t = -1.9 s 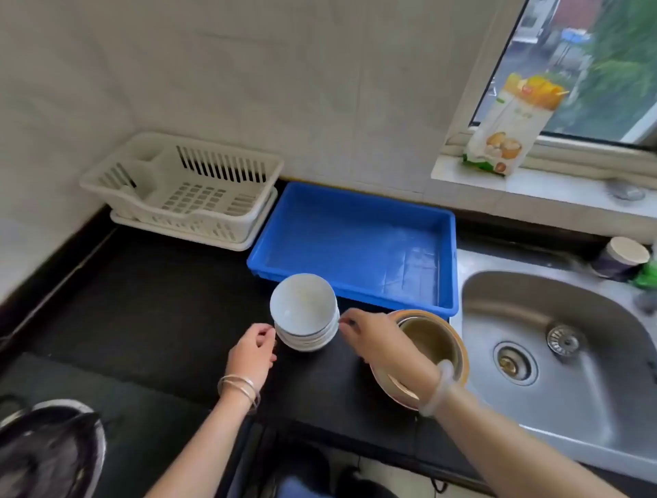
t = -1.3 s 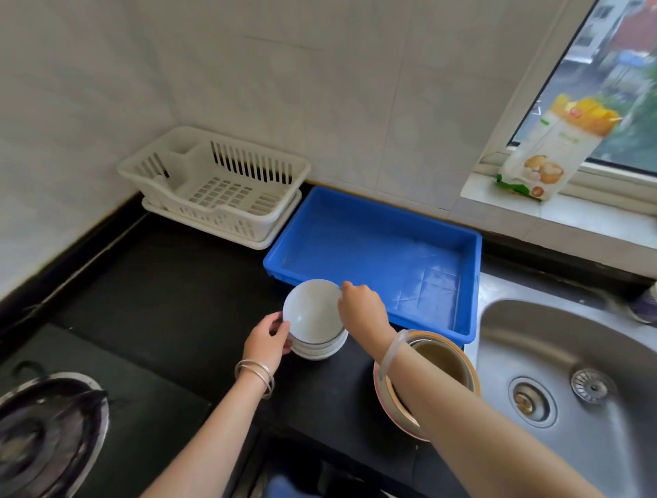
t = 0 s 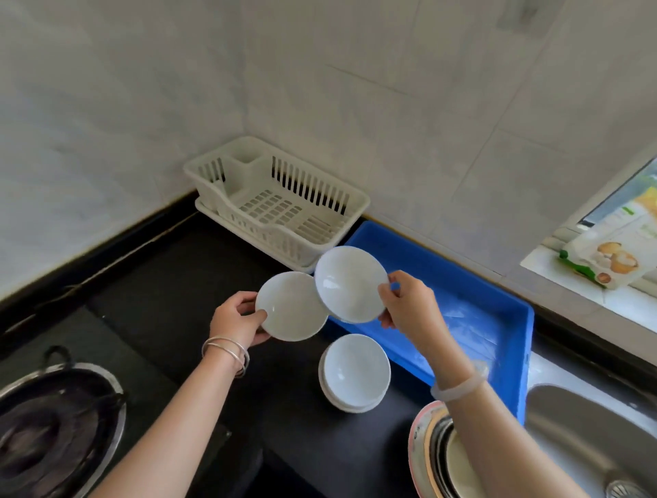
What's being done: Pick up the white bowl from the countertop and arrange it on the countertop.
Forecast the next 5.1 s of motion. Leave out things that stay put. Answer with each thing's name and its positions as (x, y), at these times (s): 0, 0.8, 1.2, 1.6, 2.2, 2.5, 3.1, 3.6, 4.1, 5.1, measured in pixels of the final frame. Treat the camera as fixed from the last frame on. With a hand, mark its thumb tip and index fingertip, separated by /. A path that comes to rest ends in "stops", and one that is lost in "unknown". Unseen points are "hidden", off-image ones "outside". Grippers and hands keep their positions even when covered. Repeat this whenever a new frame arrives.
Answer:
white bowl: (351, 284) (207, 237) (196, 239) (196, 239) (181, 227) stops
white bowl: (292, 306) (146, 266) (144, 265) (145, 264) (134, 255) stops
white bowl: (356, 370) (356, 370) (356, 370) (356, 370) (356, 370) (356, 370) (356, 370) (356, 370) (356, 369) (392, 344)
left hand: (265, 312)/(264, 294) (131, 283)/(120, 275) (133, 282)/(120, 275) (136, 282)/(130, 284) (132, 270)/(126, 276) (131, 270)/(125, 275) (169, 284)/(167, 281) (301, 353)/(302, 344) (319, 367)/(321, 357) (325, 348)/(331, 343)
right hand: (386, 285)/(379, 289) (227, 241)/(227, 234) (216, 244)/(217, 239) (213, 244)/(215, 243) (198, 233)/(201, 233) (194, 232)/(201, 233) (217, 239)/(213, 241) (365, 346)/(365, 335) (391, 354)/(390, 359) (425, 343)/(422, 344)

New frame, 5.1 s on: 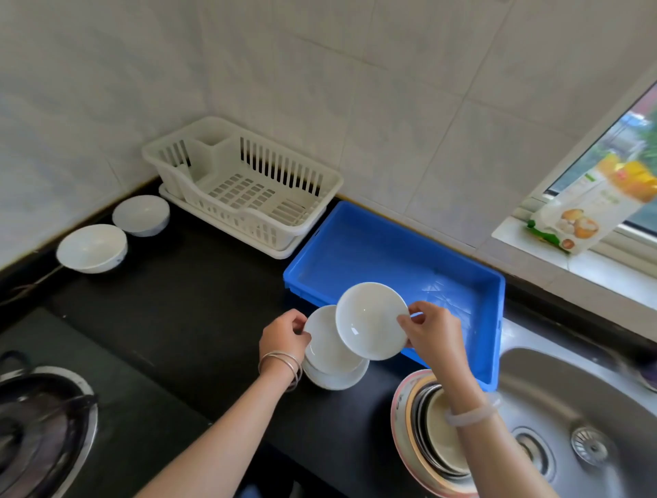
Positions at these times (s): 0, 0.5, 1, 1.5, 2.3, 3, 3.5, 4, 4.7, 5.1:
white bowl: (372, 320) (293, 276) (212, 247) (196, 251) (185, 240) (181, 236) stops
white bowl: (331, 341) (225, 296) (141, 282) (134, 277) stops
white bowl: (339, 380) (339, 380) (339, 380) (339, 380) (339, 380) (339, 380) (339, 380) (334, 354) (357, 335) (320, 294)
large white bowl: hidden hidden hidden hidden hidden hidden hidden hidden (324, 359) (264, 324)
left hand: (305, 330)/(310, 325) (195, 301)/(194, 289) (116, 298)/(108, 290) (114, 295)/(105, 288) (124, 294)/(120, 296) (129, 295)/(125, 298) (244, 322)/(244, 314) (308, 368)/(300, 341) (309, 364)/(303, 342) (244, 339)/(232, 322)
right hand: (404, 317)/(401, 318) (318, 270)/(314, 270) (229, 247)/(229, 244) (215, 251)/(216, 247) (203, 244)/(209, 245) (205, 240)/(212, 243) (300, 288)/(294, 293) (359, 348)/(367, 347) (388, 328)/(387, 325) (347, 294)/(346, 290)

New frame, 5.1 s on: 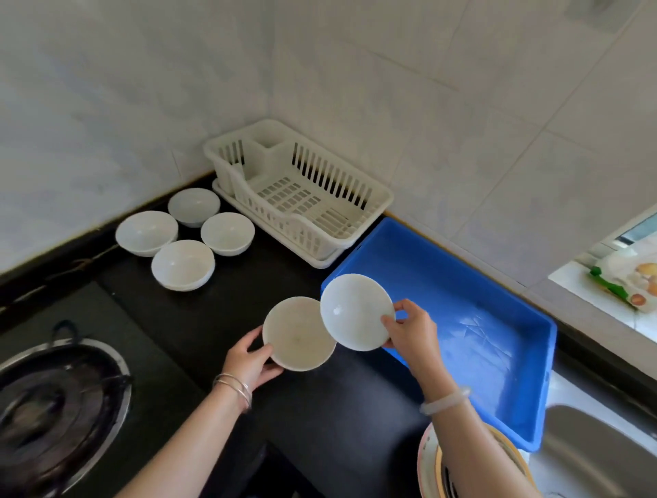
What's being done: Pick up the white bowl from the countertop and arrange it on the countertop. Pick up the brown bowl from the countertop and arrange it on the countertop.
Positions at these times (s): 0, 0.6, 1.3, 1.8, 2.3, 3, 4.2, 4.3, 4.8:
white bowl: (356, 311) (282, 270) (271, 269) (266, 264) stops
large white bowl: (298, 334) (218, 306) stops
brown bowl: (488, 483) (488, 483) (488, 483) (488, 483) (488, 483) (488, 483) (533, 489) (543, 493) (535, 462)
brown bowl: hidden hidden hidden hidden hidden hidden (492, 494) outside (472, 445)
left hand: (277, 346)/(267, 326) (196, 325)/(184, 313) (196, 323)/(190, 316) (196, 323)/(189, 318) (209, 338)/(205, 337) (442, 446)/(441, 432) (476, 467)/(473, 461) (475, 463)/(476, 463) (437, 419)/(442, 423)
right hand: (387, 318)/(387, 314) (300, 274)/(302, 270) (289, 275)/(293, 272) (285, 273)/(289, 271) (300, 281)/(296, 280) (516, 454)/(509, 447) outside outside (574, 484)/(568, 471)

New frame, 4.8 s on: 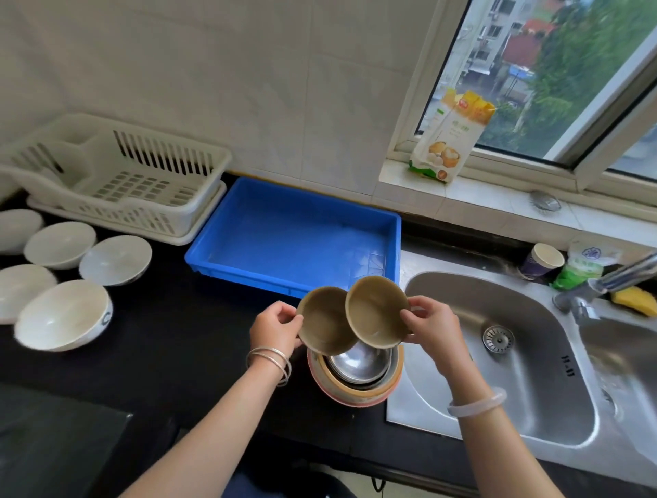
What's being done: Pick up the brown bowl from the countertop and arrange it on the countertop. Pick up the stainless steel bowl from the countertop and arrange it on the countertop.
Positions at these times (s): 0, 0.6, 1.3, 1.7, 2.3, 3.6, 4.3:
brown bowl: (377, 311) (212, 285) (171, 288) (165, 285) stops
brown bowl: (326, 320) (157, 336) (131, 340) stops
stainless steel bowl: (359, 361) (359, 361) (359, 361) (359, 361) (359, 361) (371, 338) (391, 336)
stainless steel bowl: hidden hidden hidden hidden hidden (349, 365) (355, 352)
left hand: (299, 315)/(301, 316) (127, 352)/(123, 351) (102, 360)/(99, 359) (101, 358)/(97, 356) (103, 355)/(90, 349) (330, 337)/(328, 322) (333, 333)/(334, 328)
right hand: (403, 312)/(397, 306) (243, 286)/(234, 282) (204, 288)/(197, 284) (191, 285)/(195, 280) (199, 282)/(201, 280) (397, 328)/(401, 331) (416, 332)/(411, 329)

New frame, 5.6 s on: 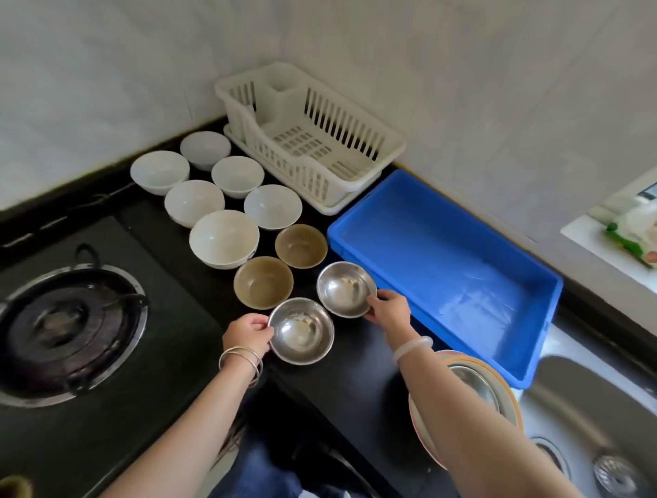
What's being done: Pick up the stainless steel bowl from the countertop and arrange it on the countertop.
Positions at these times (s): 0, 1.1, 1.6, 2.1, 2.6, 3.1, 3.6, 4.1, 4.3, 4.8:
stainless steel bowl: (472, 390) (472, 390) (472, 390) (472, 390) (480, 417) (484, 416) (525, 422) (533, 423) (545, 418) (479, 335)
stainless steel bowl: hidden hidden hidden hidden hidden hidden (459, 418) (469, 411) (470, 400) (412, 368)
left hand: (270, 330)/(272, 322) (263, 324)/(266, 315) (342, 332)/(342, 325) (442, 394)/(438, 374) (438, 393)/(436, 369) (436, 392)/(435, 370) (443, 395)/(439, 368) (456, 374)/(453, 373) (458, 363)/(454, 370) (380, 351)/(383, 350)
right hand: (368, 298)/(365, 295) (364, 294)/(363, 292) (458, 361)/(456, 348) (483, 415)/(506, 409) (516, 427)/(519, 418) (516, 425)/(513, 426) (554, 435)/(544, 441) (564, 438)/(551, 440) (573, 433)/(563, 431) (505, 343)/(499, 346)

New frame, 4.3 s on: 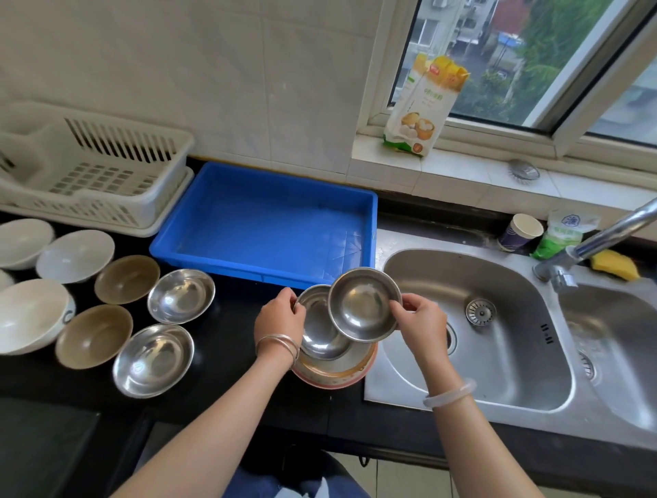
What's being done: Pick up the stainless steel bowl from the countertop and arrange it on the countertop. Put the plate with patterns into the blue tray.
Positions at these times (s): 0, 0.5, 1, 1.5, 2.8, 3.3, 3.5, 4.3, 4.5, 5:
stainless steel bowl: (364, 304) (294, 270) (247, 297) (239, 303) stops
stainless steel bowl: (321, 324) (261, 328) (237, 370) (236, 372) (220, 372) stops
orange-rimmed white bowl: (333, 344) (333, 344) (333, 344) (333, 344) (330, 333) (319, 337) (318, 338) (415, 363) (425, 384) (418, 388)
left hand: (298, 302)/(298, 308) (225, 330)/(224, 329) (202, 379)/(198, 376) (200, 385)/(201, 383) (266, 339)/(263, 328) (284, 331)/(285, 323) (277, 330)/(283, 324) (372, 344)/(376, 337) (383, 363)/(386, 356) (379, 366)/(380, 359)
right hand: (392, 302)/(385, 305) (321, 265)/(316, 270) (273, 287)/(275, 293) (270, 296)/(271, 296) (364, 311)/(362, 303) (357, 342)/(356, 342) (354, 342)/(353, 345) (464, 378)/(447, 377) (471, 404)/(457, 407) (457, 404)/(450, 404)

